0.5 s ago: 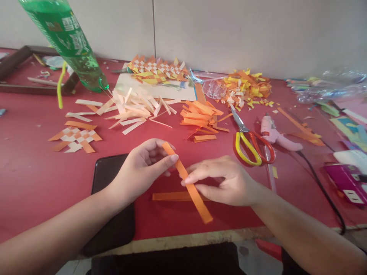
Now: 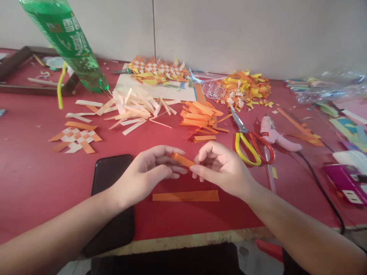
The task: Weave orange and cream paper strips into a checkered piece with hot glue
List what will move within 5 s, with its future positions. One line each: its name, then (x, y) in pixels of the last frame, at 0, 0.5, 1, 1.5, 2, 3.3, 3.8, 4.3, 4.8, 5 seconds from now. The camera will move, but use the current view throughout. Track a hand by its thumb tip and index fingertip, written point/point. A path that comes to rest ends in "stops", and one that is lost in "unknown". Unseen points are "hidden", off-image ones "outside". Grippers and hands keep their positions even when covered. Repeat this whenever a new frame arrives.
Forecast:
orange paper strip: (185, 161) (186, 164) (187, 155) (213, 116) hidden hidden hidden hidden hidden hidden
orange paper strip: (186, 196) (186, 196) (186, 196) (186, 196) (186, 196) (182, 172) (191, 184) (183, 167) (184, 164) (186, 160)
left hand: (177, 166)/(183, 156) (181, 159)/(177, 161) (175, 151)/(171, 154) (171, 146)/(168, 149) (170, 145)/(168, 153) (173, 172)/(179, 166) (176, 156)/(169, 146) (182, 166)/(180, 163) (180, 157)/(177, 158) (175, 154)/(172, 156)
right hand: (192, 168)/(203, 164) (191, 169)/(203, 164) (200, 159)/(208, 153) (218, 134)/(219, 130) (199, 157)/(198, 154) (193, 168)/(194, 175) (199, 180)/(184, 183) (190, 176)/(198, 172) (189, 172)/(197, 167) (193, 165)/(199, 162)

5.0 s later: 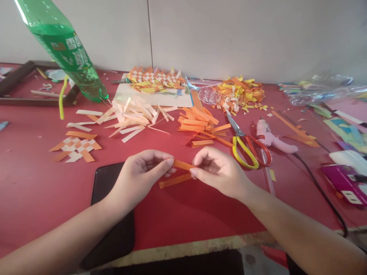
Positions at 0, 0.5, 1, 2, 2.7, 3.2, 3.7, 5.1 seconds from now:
orange paper strip: (183, 166) (185, 161) (219, 134) hidden hidden hidden hidden hidden
orange paper strip: (180, 179) (180, 179) (188, 177) (182, 177) (177, 167) (185, 193) (177, 167) (183, 159)
left hand: (174, 160)/(171, 162) (173, 157)/(169, 162) (177, 182)/(173, 180) (176, 176)/(176, 174) (178, 168)/(173, 163) (180, 162)/(171, 161) (181, 167)/(172, 162) (172, 160)/(165, 151)
right hand: (191, 171)/(197, 168) (196, 161)/(211, 160) (216, 137)/(216, 129) (189, 173)/(189, 177) (191, 164)/(187, 165) (188, 187)/(171, 189) (186, 166)/(193, 166) (193, 160)/(196, 159)

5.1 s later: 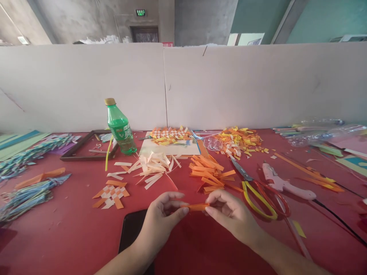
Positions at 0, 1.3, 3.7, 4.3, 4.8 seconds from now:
pink hot glue gun: (279, 183) (279, 183) (258, 206) (257, 210) (247, 192)
orange paper strip: (197, 207) (218, 173) hidden hidden hidden
folded cream paper strip: hidden hidden (190, 215) (188, 222) (184, 223)
left hand: (188, 207)/(181, 198) (176, 193)/(176, 187) (183, 204)/(171, 174) (187, 204)/(178, 183) (187, 203)/(179, 185)
right hand: (207, 208)/(210, 207) (224, 177)/(225, 177) (246, 211)/(239, 204) (245, 215)/(241, 220) (244, 208)/(235, 205)

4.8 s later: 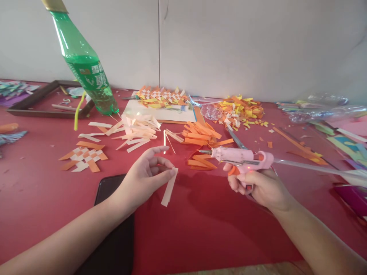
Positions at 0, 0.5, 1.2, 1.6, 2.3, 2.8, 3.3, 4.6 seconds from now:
pink hot glue gun: (242, 160) (241, 159) (244, 156) (249, 154) (256, 152) (253, 152) (256, 151) (262, 156)
long checkered woven paper piece: (162, 95) (162, 95) (162, 95) (162, 95) (162, 95) (166, 93) hidden (168, 86)
left hand: (176, 168)/(167, 150) (175, 167)/(168, 153) (177, 171)/(171, 156) (177, 179)/(181, 170) (162, 110)/(160, 104) (157, 101)/(155, 95) unknown
right hand: (237, 175)/(227, 172) (244, 169)/(234, 173) (251, 170)/(233, 168) (250, 170)/(235, 167) (252, 171)/(237, 168) (251, 173)/(236, 168) (251, 171)/(236, 168) (243, 169)/(237, 181)

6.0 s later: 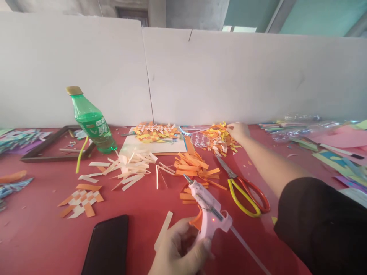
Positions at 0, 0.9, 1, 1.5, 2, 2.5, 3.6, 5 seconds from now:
pink hot glue gun: (211, 212) (213, 218) (213, 219) (214, 220) (215, 222) (215, 222) (214, 221) (198, 203)
small light-orange paper scrap: (230, 128) (206, 166) (202, 180) (201, 188) (197, 188) (197, 179) (194, 173) hidden
left hand: (210, 236)/(207, 238) (209, 239)/(202, 256) (210, 241)/(200, 258) (213, 245)/(205, 258) (209, 245)/(201, 262) (210, 249)/(203, 264) (210, 246)/(202, 263) (199, 223)/(197, 232)
right hand: (224, 127)/(226, 124) (212, 164)/(205, 167) (215, 174)/(206, 177) (222, 183)/(212, 189) (220, 188)/(209, 191) (214, 181)/(204, 184) (208, 172)/(199, 175) (258, 228)/(252, 231)

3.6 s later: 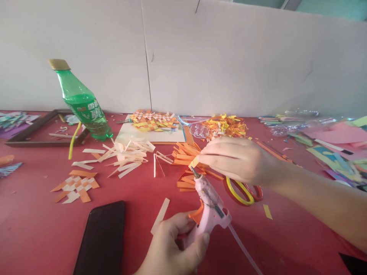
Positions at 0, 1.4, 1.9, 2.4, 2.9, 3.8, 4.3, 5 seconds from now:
pink hot glue gun: (212, 208) (197, 191) (228, 204) (284, 149) (224, 167) (233, 182) (215, 209) (210, 222)
folded cream paper strip: (160, 215) (160, 215) (160, 215) (164, 208) (167, 199) (163, 197) (163, 193) (164, 196)
left hand: (207, 231)/(197, 245) (198, 210)/(194, 218) (228, 244)/(226, 259) (166, 205)/(160, 210) (167, 200)/(160, 206) (165, 197)/(158, 200) (162, 194)/(162, 195) (164, 196)/(158, 185)
right hand: (210, 161)/(200, 164) (258, 216)/(252, 219) (224, 222)/(195, 216) (259, 166)/(259, 164) (219, 187)/(212, 180) (218, 195)/(213, 193) (209, 209)/(200, 207) (205, 215)/(199, 211)

